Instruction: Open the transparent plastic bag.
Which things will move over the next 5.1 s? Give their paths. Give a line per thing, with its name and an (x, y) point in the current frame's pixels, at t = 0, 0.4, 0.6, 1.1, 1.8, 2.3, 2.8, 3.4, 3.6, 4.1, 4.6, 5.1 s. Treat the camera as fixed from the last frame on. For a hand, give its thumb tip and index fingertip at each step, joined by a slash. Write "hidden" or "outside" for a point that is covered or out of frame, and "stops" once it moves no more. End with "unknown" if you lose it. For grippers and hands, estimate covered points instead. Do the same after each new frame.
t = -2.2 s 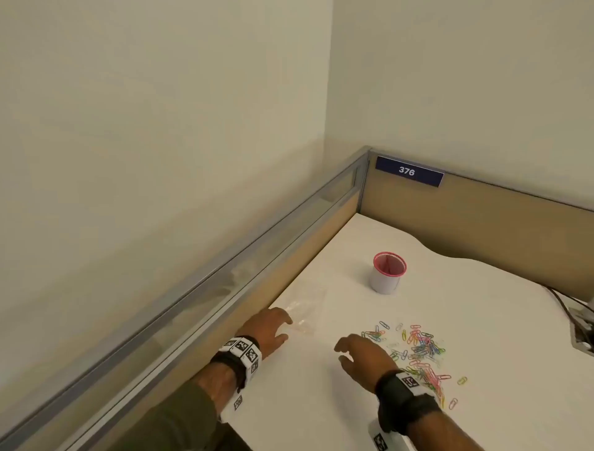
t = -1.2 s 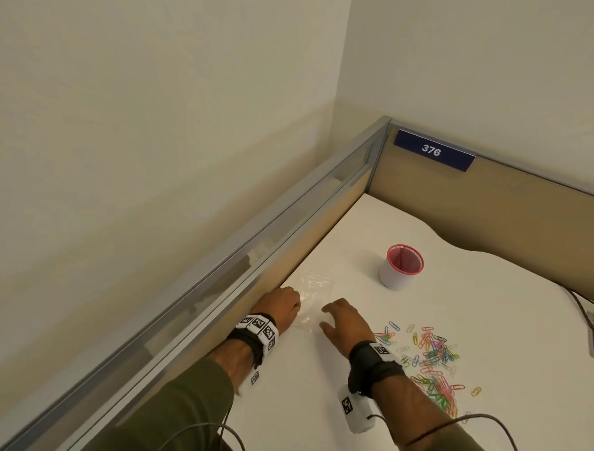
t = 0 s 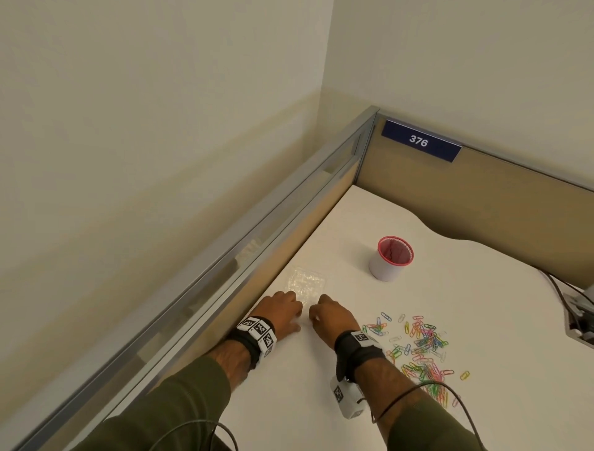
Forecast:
transparent plastic bag: (306, 288) (313, 279) (332, 277) (355, 295) (341, 296) (358, 303) (369, 305) (355, 302) (353, 298) (343, 302) (354, 298) (354, 303)
left hand: (303, 323)/(299, 311) (307, 286)/(307, 289) (332, 279)/(335, 282) (367, 300)/(366, 305) (351, 307)/(353, 317) (356, 310)/(354, 319) (378, 347)/(359, 296) (369, 325)/(361, 293) (362, 320)/(355, 291) (352, 315)/(349, 295) (370, 323)/(359, 296) (369, 320)/(365, 295)
right hand: (316, 316)/(315, 318) (326, 288)/(326, 283) (331, 291)/(336, 288) (374, 307)/(370, 310) (361, 310)/(356, 315) (377, 306)/(377, 311) (385, 307)/(377, 308) (372, 301)/(374, 293) (356, 315)/(358, 299) (361, 311)/(363, 313) (367, 310)/(360, 303) (361, 319)/(360, 317)

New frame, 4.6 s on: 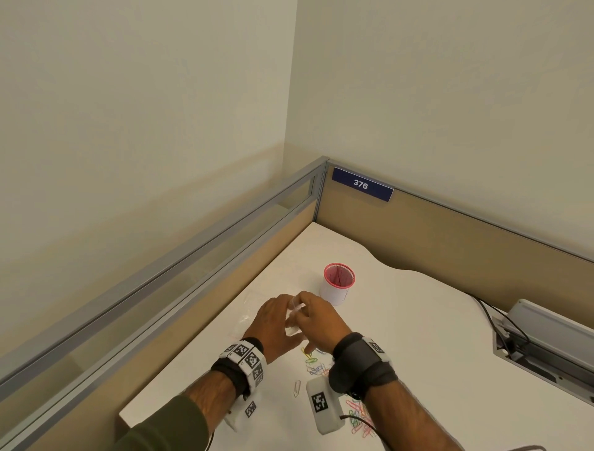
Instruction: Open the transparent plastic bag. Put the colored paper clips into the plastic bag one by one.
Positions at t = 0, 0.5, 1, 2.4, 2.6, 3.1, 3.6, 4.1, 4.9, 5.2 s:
transparent plastic bag: (293, 314) (294, 318) (289, 315) (277, 307) (276, 307) (286, 317) (295, 317) (303, 317) (306, 316) (298, 312)
small bunch of colored paper clips: hidden hidden hidden hidden hidden hidden (365, 366) (342, 316) (320, 298) hidden
left hand: (305, 334)/(296, 310) (303, 331)/(301, 309) (307, 338)/(297, 288) (289, 323)/(279, 302) (289, 323)/(278, 302) (298, 332)/(288, 308) (306, 332)/(297, 309) (314, 333)/(305, 309) (319, 329)/(308, 306) (309, 326)/(298, 304)
right hand: (293, 316)/(289, 311) (288, 324)/(288, 323) (289, 313)/(284, 315) (358, 388)/(374, 366) (357, 417)/(374, 389) (348, 382)/(351, 372) (366, 369)/(367, 372) (351, 317)/(350, 315) (322, 296)/(317, 295) (370, 319)/(365, 315)

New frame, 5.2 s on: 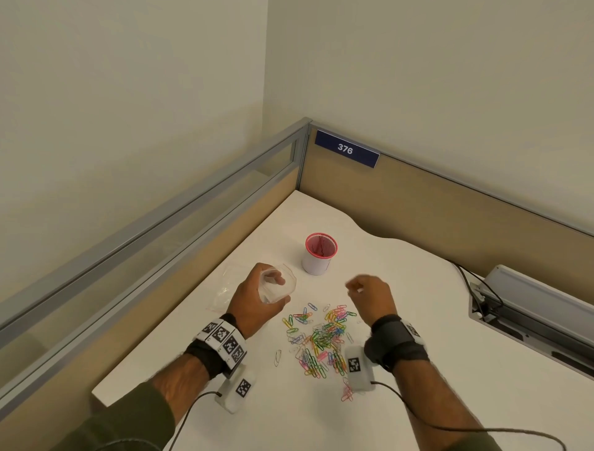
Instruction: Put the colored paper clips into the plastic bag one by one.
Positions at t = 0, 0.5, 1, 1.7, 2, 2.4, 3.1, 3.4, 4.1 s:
transparent plastic bag: (276, 285) (264, 288) (261, 291) (264, 294) (265, 294) (267, 292) (284, 288) (287, 288) (282, 286)
small bunch of colored paper clips: hidden hidden hidden hidden hidden (325, 335) (330, 289) (300, 279) hidden
left hand: (287, 299)/(276, 277) (277, 302)/(266, 279) (276, 305)/(264, 282) (276, 308)/(266, 285) (278, 308)/(267, 285) (280, 306)/(270, 282) (294, 303)/(283, 279) (302, 300)/(291, 274) (294, 299)/(283, 279)
right hand: (351, 290)/(346, 286) (383, 361)/(384, 365) (346, 402)/(359, 381) (348, 337)/(340, 311) (324, 353)/(326, 323) (330, 338)/(329, 335) (333, 286)/(333, 286) (301, 269)/(298, 268) (344, 280)/(337, 279)

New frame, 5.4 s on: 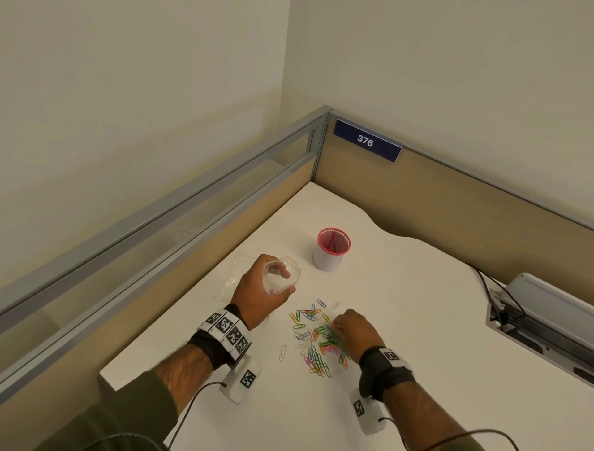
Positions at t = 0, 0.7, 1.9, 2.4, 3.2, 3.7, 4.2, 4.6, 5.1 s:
transparent plastic bag: (280, 276) (289, 281) (296, 285) (272, 280) (269, 284) (277, 281) (287, 281) (294, 279) (293, 281)
small bunch of colored paper clips: (331, 327) (337, 335) (302, 274) hidden hidden hidden hidden hidden hidden
small bunch of colored paper clips: hidden hidden hidden hidden (320, 338) (322, 334) (342, 323) (336, 274) (295, 274)
left hand: (293, 288)/(281, 268) (301, 294)/(291, 272) (316, 296)/(304, 272) (284, 293)/(273, 273) (282, 296)/(270, 273) (290, 293)/(278, 271) (299, 294)/(288, 272) (306, 292)/(296, 270) (309, 292)/(298, 268)
right hand: (336, 328)/(337, 325) (341, 333)/(340, 333) (305, 269)/(299, 267) (372, 345)/(370, 338) (321, 351)/(323, 332) (328, 336)/(327, 333) (346, 322)/(344, 318) (344, 270)/(341, 265) (300, 269)/(294, 269)

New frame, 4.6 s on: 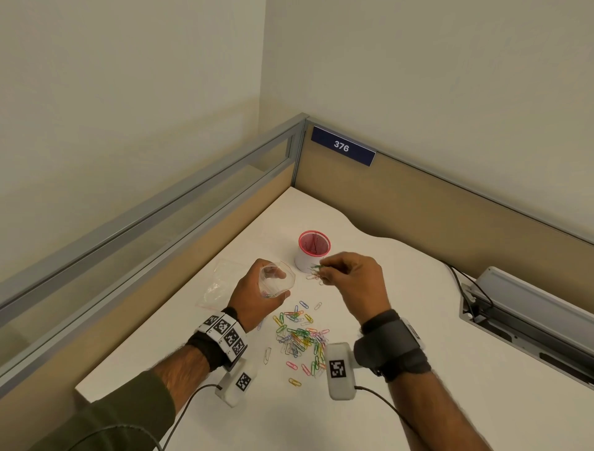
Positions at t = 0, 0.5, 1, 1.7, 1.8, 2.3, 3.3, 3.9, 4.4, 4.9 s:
transparent plastic bag: (276, 281) (275, 283) (256, 284) (251, 284) (252, 285) (248, 282) (245, 285) (260, 282) (272, 282) (274, 281)
small bunch of colored paper clips: (316, 272) (276, 275) hidden hidden hidden hidden hidden hidden hidden hidden
small bunch of colored paper clips: hidden hidden hidden hidden hidden hidden (303, 339) (312, 328) (302, 274) hidden
left hand: (288, 293)/(277, 271) (291, 292)/(280, 269) (268, 296)/(257, 275) (263, 294)/(251, 275) (265, 296)/(253, 276) (261, 293)/(249, 274) (257, 296)/(246, 277) (272, 293)/(260, 274) (284, 294)/(274, 274) (286, 293)/(276, 272)
right hand: (323, 269)/(320, 264) (281, 270)/(276, 270) (293, 324)/(286, 319) (300, 380)/(283, 378) (295, 382)/(282, 381) (336, 335)/(337, 331) (298, 353)/(305, 329) (315, 327)/(312, 325) (307, 275)/(304, 268) (295, 261)/(289, 256)

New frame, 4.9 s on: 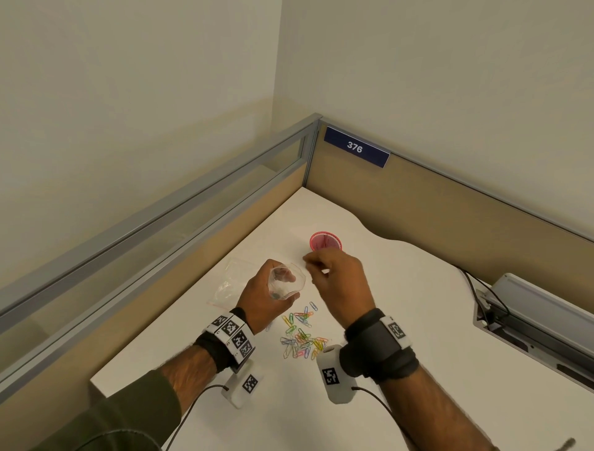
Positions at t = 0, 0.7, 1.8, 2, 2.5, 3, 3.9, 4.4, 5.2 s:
transparent plastic bag: (286, 282) (276, 283) (275, 283) (276, 282) (284, 282) (287, 283) (272, 281) (269, 276) (271, 281)
small bunch of colored paper clips: hidden (327, 354) (314, 338) (321, 337) (330, 283) (291, 282) hidden hidden hidden
left hand: (297, 294)/(288, 273) (287, 296)/(277, 275) (288, 295)/(278, 275) (287, 295)/(278, 275) (295, 295)/(286, 275) (301, 295)/(292, 272) (284, 294)/(275, 274) (280, 288)/(271, 269) (283, 294)/(273, 275)
right hand: (307, 263)/(301, 258) (319, 365)/(332, 353) (319, 337)/(317, 334) (327, 335)/(324, 337) (334, 280)/(333, 278) (296, 267)/(293, 263) (318, 340)/(315, 338) (317, 327)/(306, 300) (303, 353)/(304, 336)

